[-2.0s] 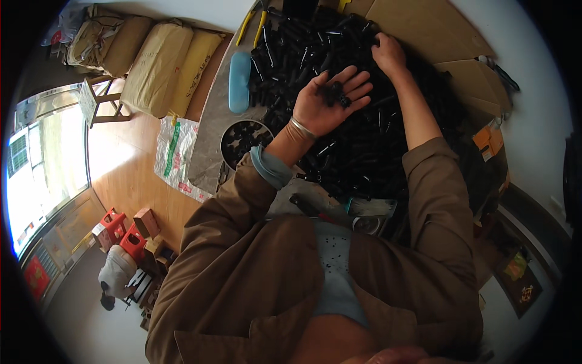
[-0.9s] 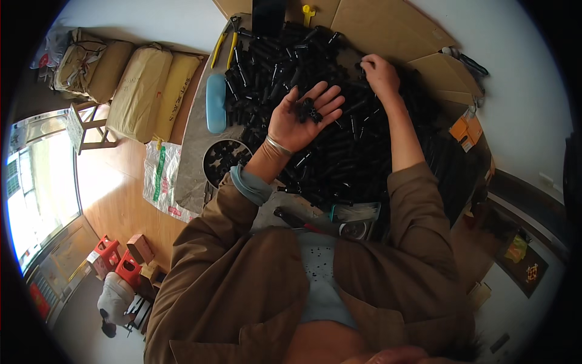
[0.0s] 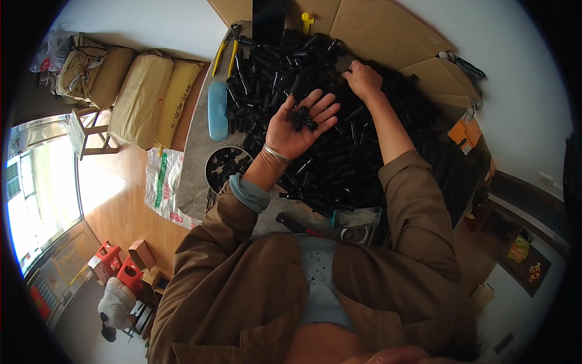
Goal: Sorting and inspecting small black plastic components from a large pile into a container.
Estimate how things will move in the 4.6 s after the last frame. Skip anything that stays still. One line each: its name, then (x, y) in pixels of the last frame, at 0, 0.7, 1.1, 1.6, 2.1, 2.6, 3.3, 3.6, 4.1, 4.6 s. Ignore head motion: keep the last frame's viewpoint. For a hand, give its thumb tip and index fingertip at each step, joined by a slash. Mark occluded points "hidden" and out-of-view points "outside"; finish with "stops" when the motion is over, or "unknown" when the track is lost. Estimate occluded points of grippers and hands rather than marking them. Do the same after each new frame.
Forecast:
handful of small black plastic caps: hidden (302, 118) (305, 116) (277, 131) (224, 171) hidden hidden hidden hidden hidden
handful of small black plastic caps: hidden hidden (388, 97) (344, 133) (239, 161) hidden hidden hidden hidden hidden
right hand: (344, 72)/(353, 69) (359, 84)/(366, 83) (386, 77)/(365, 76) (367, 108)/(337, 104) (240, 141)/(232, 151) (323, 106)/(319, 105) (366, 87)/(367, 87) (372, 92)/(369, 89) (382, 76)/(381, 76) (387, 68)/(387, 69)

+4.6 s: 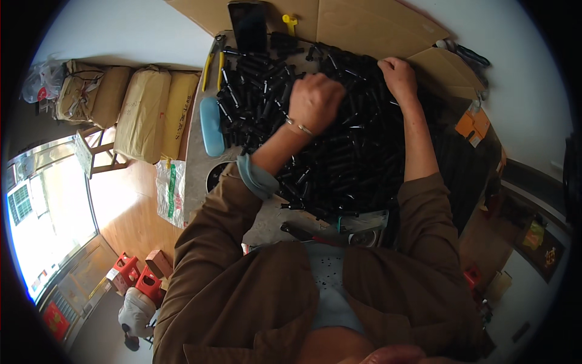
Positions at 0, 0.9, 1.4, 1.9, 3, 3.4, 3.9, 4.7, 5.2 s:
handful of small black plastic caps: hidden hidden hidden hidden hidden hidden (354, 121) (340, 130) (320, 131)
left hand: (339, 92)/(338, 90) (322, 89)/(317, 85) (353, 83)/(354, 81) (350, 72)/(359, 85) (371, 91)/(373, 95) (352, 74)/(354, 78) (357, 96)/(368, 112) (346, 103)/(359, 117) (330, 104)/(338, 113)
right hand: (381, 62)/(383, 63) (383, 75)/(382, 75) (375, 84)/(378, 83) (360, 90)/(362, 86) (409, 98)/(409, 92) (405, 91)/(410, 90) (377, 106)/(374, 107) (372, 97)/(370, 96) (345, 70)/(346, 68)

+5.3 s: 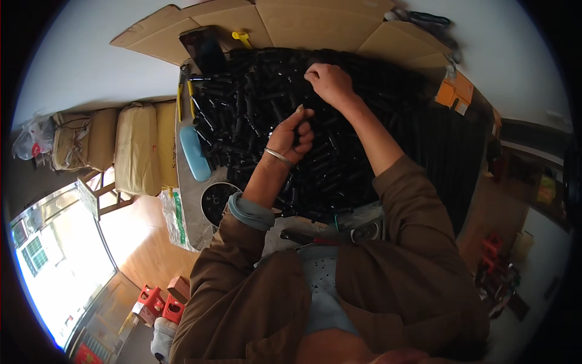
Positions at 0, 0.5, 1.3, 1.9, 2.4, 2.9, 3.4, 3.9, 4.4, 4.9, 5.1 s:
handful of small black plastic caps: (296, 137) (308, 137) (305, 138) (304, 137) (311, 138) (313, 142) (315, 144) (320, 146) (321, 147) (321, 134) (326, 129)
left hand: (302, 107)/(312, 114) (311, 106)/(323, 116) (306, 106)/(318, 121) (305, 106)/(317, 120) (313, 107)/(324, 122) (316, 111)/(327, 127) (318, 113)/(330, 128) (326, 115)/(337, 132) (327, 116)/(337, 133) (320, 106)/(339, 115) (317, 103)/(336, 109)
right hand: (314, 74)/(316, 69) (328, 87)/(323, 77) (369, 73)/(369, 70) (361, 79)/(354, 76) (357, 99)/(347, 83) (385, 73)/(383, 69) (356, 86)/(351, 80) (347, 81)/(344, 70) (402, 86)/(405, 83) (367, 93)/(370, 85) (367, 105)/(370, 91)

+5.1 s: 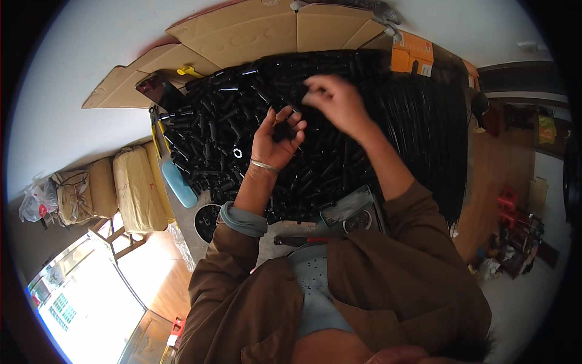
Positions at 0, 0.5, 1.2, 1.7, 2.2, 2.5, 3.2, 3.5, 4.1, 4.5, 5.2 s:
handful of small black plastic caps: (283, 132) (286, 147) (272, 107) (293, 137) (275, 139) (272, 189) (287, 151) (289, 150) (282, 172) (281, 173) (286, 173)
left hand: (267, 110)/(288, 110) (286, 121)/(297, 129) (273, 83)/(279, 85) (298, 112)/(305, 116) (275, 113)/(287, 113) (277, 159)/(291, 162) (270, 133)/(297, 120) (275, 132)/(301, 118) (284, 147)/(294, 151) (283, 150)/(293, 153) (282, 151)/(300, 150)
right hand: (316, 97)/(316, 82) (331, 71)/(333, 57) (332, 101)/(324, 91) (323, 101)/(309, 98) (347, 80)/(338, 72) (337, 115)/(330, 109) (324, 106)/(323, 98) (313, 144)/(305, 133) (310, 119)/(301, 114) (351, 64)/(347, 61) (308, 101)/(307, 95)

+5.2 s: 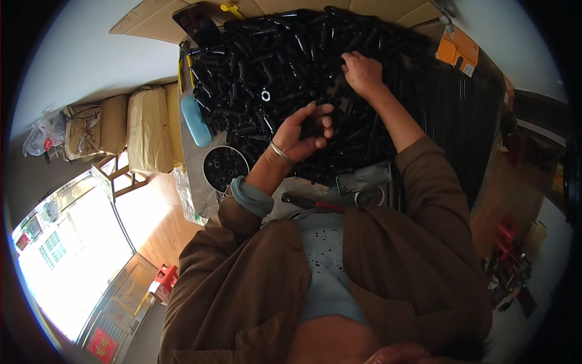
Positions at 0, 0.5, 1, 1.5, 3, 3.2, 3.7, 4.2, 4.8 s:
handful of small black plastic caps: (310, 128) (310, 122) (302, 151) (302, 154) (293, 112) (303, 127) (305, 143) (303, 168) (299, 188)
left hand: (310, 105)/(329, 108) (305, 100)/(323, 102) (312, 126)/(323, 131) (314, 129)/(330, 131) (284, 91)/(308, 83) (293, 104)/(317, 97) (299, 119)/(315, 121) (309, 143)/(318, 153) (311, 162)/(316, 176)
right hand: (344, 64)/(344, 59) (354, 92)/(350, 88) (364, 63)/(359, 51) (358, 65)/(344, 48) (333, 58)/(336, 60) (331, 63)/(338, 63) (326, 105)/(319, 99) (345, 57)/(331, 41) (354, 163)/(345, 161)

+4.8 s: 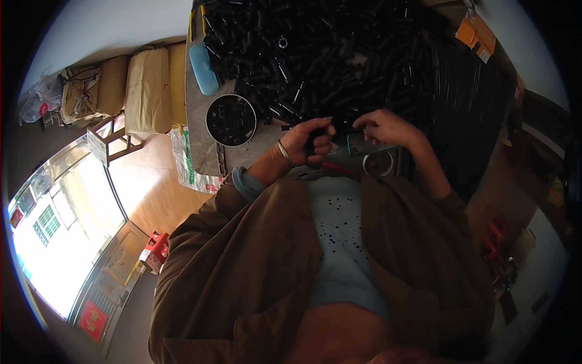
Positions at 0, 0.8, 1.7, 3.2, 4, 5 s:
handful of small black plastic caps: (312, 142) (313, 148) (330, 129) (323, 139) (323, 141) (318, 145)
left hand: (326, 117)/(331, 132) (329, 125)/(341, 130) (338, 104)/(355, 114) (334, 119)/(341, 130) (333, 122)/(339, 134) (322, 122)/(334, 135)
right hand: (369, 126)/(359, 123) (398, 82)/(391, 81) (380, 92)/(380, 87) (405, 95)/(412, 82) (426, 88)/(424, 82) (421, 128)/(419, 124)

